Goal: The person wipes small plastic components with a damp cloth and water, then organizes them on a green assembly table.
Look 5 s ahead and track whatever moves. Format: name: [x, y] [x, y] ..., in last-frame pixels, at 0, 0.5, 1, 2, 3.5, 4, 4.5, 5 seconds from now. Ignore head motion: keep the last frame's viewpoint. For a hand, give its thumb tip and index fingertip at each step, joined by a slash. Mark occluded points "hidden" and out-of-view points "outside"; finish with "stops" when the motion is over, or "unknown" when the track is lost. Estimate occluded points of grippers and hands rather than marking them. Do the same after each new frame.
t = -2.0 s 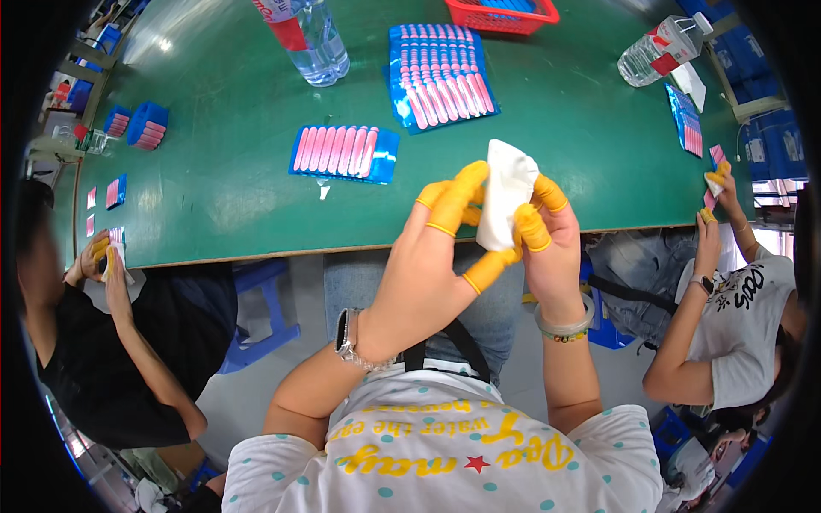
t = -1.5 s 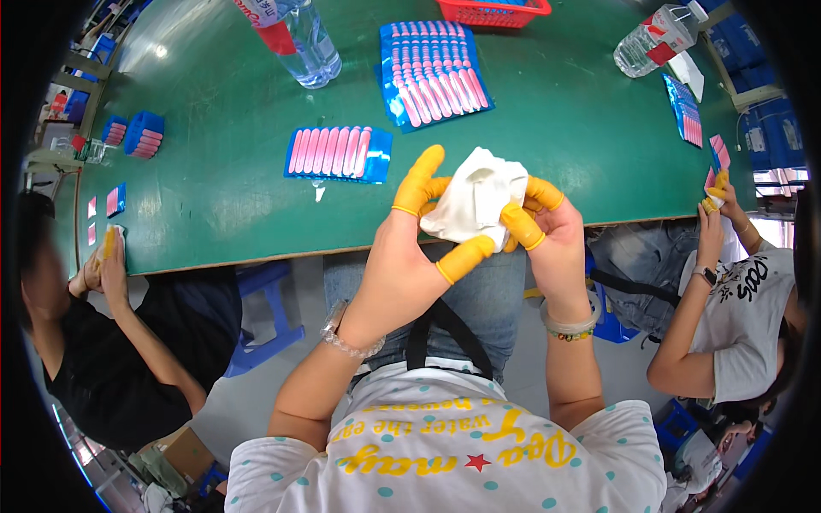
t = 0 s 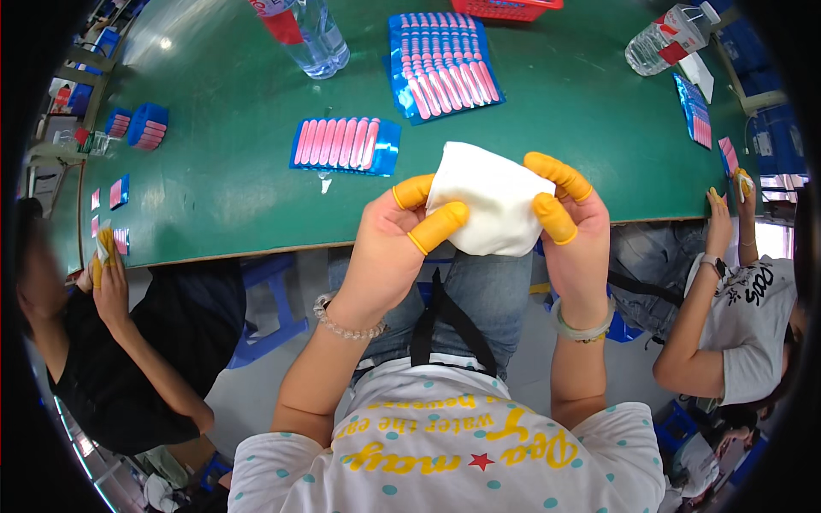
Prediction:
white cloth: [488, 199] [465, 181] [459, 178] [482, 159] [493, 176] [485, 180] [494, 187] [507, 155]
left hand: [457, 211]/[461, 178] [399, 210]/[416, 175] [416, 163]/[393, 118] [492, 220]/[504, 194] [454, 206]/[481, 194] [429, 138]/[454, 113] [439, 155]/[451, 131] [418, 181]/[454, 166]
right hand: [536, 206]/[532, 158] [550, 204]/[528, 179] [510, 182]/[508, 162] [525, 231]/[532, 193] [563, 237]/[560, 219] [560, 192]/[566, 161] [548, 187]/[553, 166] [587, 198]/[573, 181]

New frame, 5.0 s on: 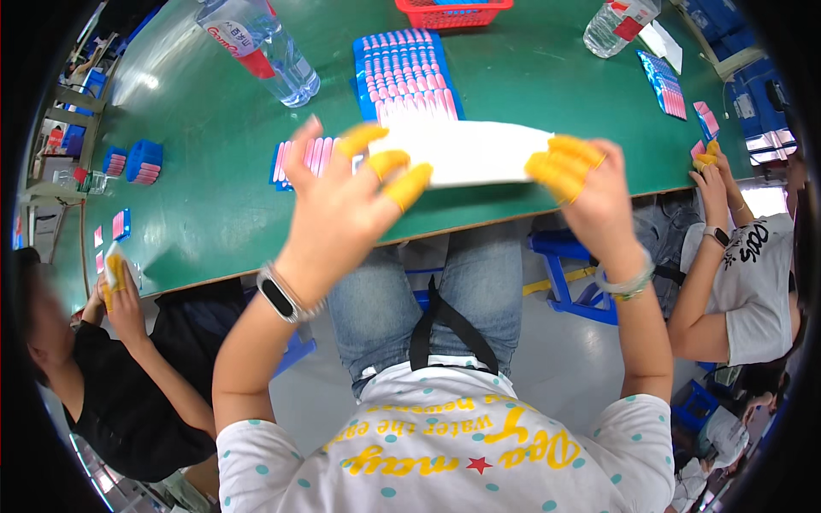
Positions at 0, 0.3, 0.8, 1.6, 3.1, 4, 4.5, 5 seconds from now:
white cloth: [468, 153] [469, 179] [462, 171] [472, 177] [460, 180] stops
left hand: [390, 188]/[418, 169] [369, 242]/[374, 219] [383, 217]/[378, 198] [391, 245]/[385, 227] [376, 227]/[379, 205] [387, 240]/[389, 227] [386, 241]/[386, 225] [394, 250]/[383, 235]
right hand: [555, 182]/[537, 167] [543, 220]/[526, 199] [440, 208]/[434, 188] [425, 276]/[425, 201] [422, 224]/[419, 207] [424, 227]/[422, 206] [424, 254]/[425, 205] [430, 267]/[425, 201]

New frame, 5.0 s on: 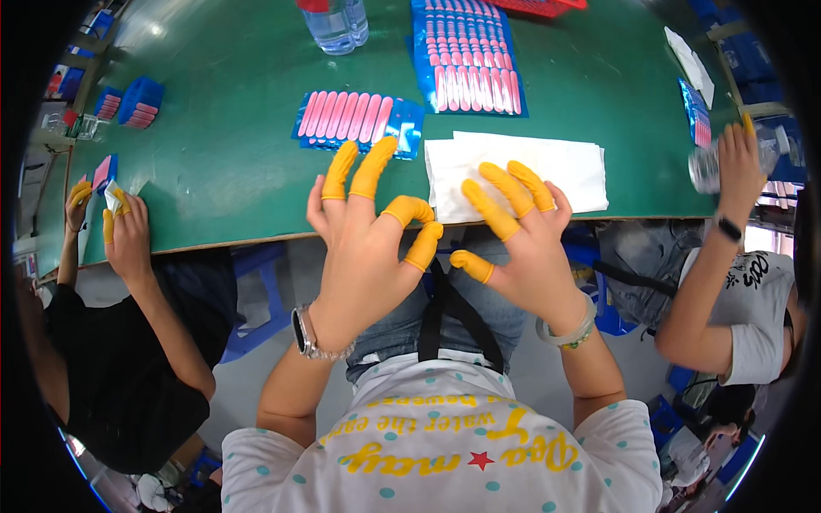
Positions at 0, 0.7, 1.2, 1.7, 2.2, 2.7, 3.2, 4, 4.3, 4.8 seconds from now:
white cloth: [516, 176] [516, 179] [524, 181] [553, 184] [555, 184] [550, 186] [549, 182] [528, 189] stops
left hand: [431, 234]/[422, 216] [436, 234]/[445, 212] [456, 248]/[472, 216] [500, 174]/[526, 119] [511, 167]/[526, 128] [503, 184]/[523, 144] [512, 270]/[545, 225] [479, 236]/[488, 181] [512, 212]/[527, 178] [516, 175]/[512, 150]
right hand: [464, 258]/[475, 187] [577, 226]/[605, 205] [477, 231]/[487, 195] [539, 220]/[587, 190] [536, 218]/[553, 194] [586, 206]/[613, 188] [584, 197]/[600, 185] [531, 238]/[543, 197] [520, 255]/[542, 211] [533, 240]/[536, 221]

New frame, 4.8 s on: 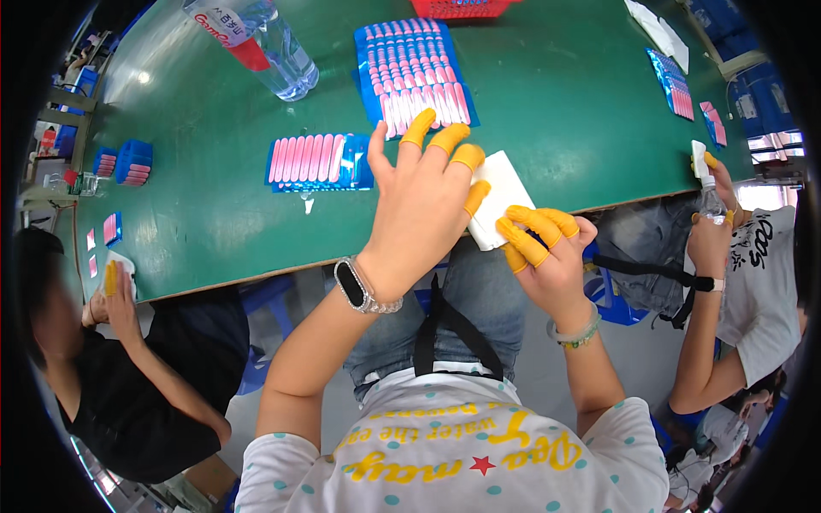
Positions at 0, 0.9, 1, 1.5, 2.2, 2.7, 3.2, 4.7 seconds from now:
white cloth: [496, 199] [486, 207] [484, 203] [480, 203] [480, 195] [478, 197] [480, 192] [485, 141]
left hand: [477, 184]/[469, 161] [452, 205]/[467, 187] [446, 208]/[466, 188] [446, 253]/[467, 224] [462, 221]/[470, 201] [457, 239]/[469, 212] [451, 213]/[455, 185] [459, 187]/[415, 111]
right hand: [509, 246]/[506, 227] [499, 180]/[487, 152] [497, 176]/[481, 153] [526, 220]/[494, 192] [502, 207]/[492, 169] [498, 193]/[487, 165] [490, 208]/[473, 172] [515, 144]/[491, 119]

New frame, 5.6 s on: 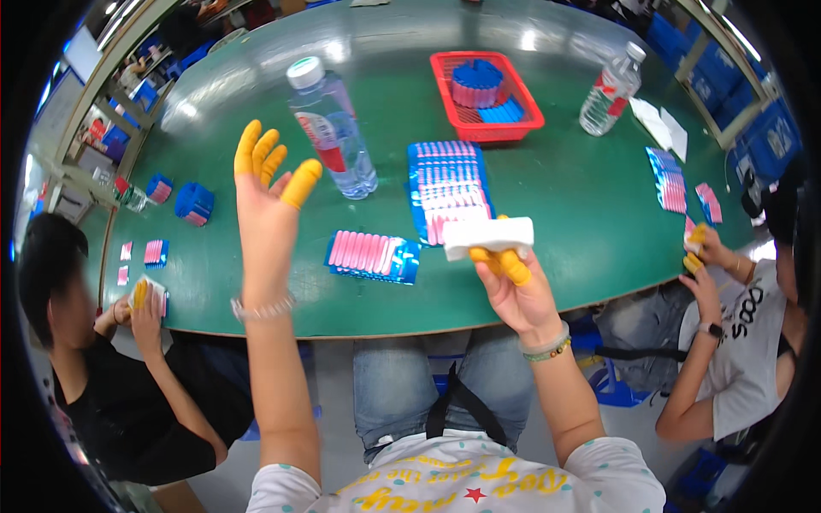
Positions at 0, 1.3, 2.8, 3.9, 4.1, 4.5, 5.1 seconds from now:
white cloth: [489, 236] [512, 265] [567, 241] [516, 249] [498, 267] [508, 249] [514, 253]
large water bottle with red and white label: [332, 130] [387, 170] [325, 128] [341, 155] stops
blue sheet of pink plastic pieces: [455, 219] [455, 219] [455, 219] [507, 269] [500, 271] [506, 275] [505, 267]
left hand: [319, 165]/[270, 129] [381, 193]/[427, 158] [352, 125]/[306, 107] [497, 336]/[517, 295] [489, 322]/[520, 296] [490, 317]/[510, 295] [488, 317]/[509, 287]
right hand: [512, 254]/[500, 221] [534, 244]/[521, 218] [579, 239]/[574, 227] [521, 247]/[521, 226] [502, 262]/[507, 250] [506, 248]/[518, 239] [511, 259]/[519, 243]

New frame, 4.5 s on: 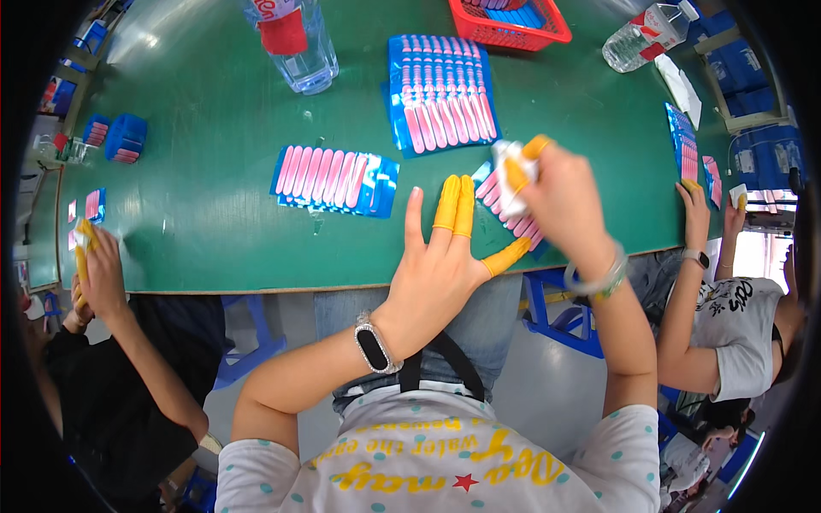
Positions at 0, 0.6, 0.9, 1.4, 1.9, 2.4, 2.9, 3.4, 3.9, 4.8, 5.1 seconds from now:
white cloth: [512, 177] [519, 183] [517, 192] [551, 200] [524, 214] [494, 234] [527, 241] [540, 249] [556, 254] [546, 231] [556, 225]
blue sheet of pink plastic pieces: [505, 209] [505, 199] [501, 200] [509, 201] [506, 207] [502, 198] [507, 202] [505, 204] [449, 199] [322, 179] [322, 179]
blue sheet of pink plastic pieces: [449, 123] [449, 123] [449, 123] [449, 123] [449, 123] [449, 123] [449, 123] [449, 123] [449, 123] [458, 134] [527, 206]
left hand: [482, 259]/[510, 235] [480, 258]/[510, 225] [467, 263]/[492, 221] [473, 263]/[504, 226] [471, 256]/[530, 242] [466, 252]/[529, 240] [465, 258]/[506, 221] [464, 263]/[504, 223] [447, 285]/[432, 221] [459, 212]/[442, 164] [494, 256]/[495, 206]
right hand: [510, 177]/[525, 167] [515, 191]/[527, 173] [521, 194]/[534, 179] [548, 201]/[559, 185] [533, 213]/[526, 191] [516, 240]/[506, 223] [541, 239]/[542, 228] [543, 248]/[553, 239] [559, 239]/[555, 229] [553, 221]/[549, 203] [561, 214]/[557, 195]

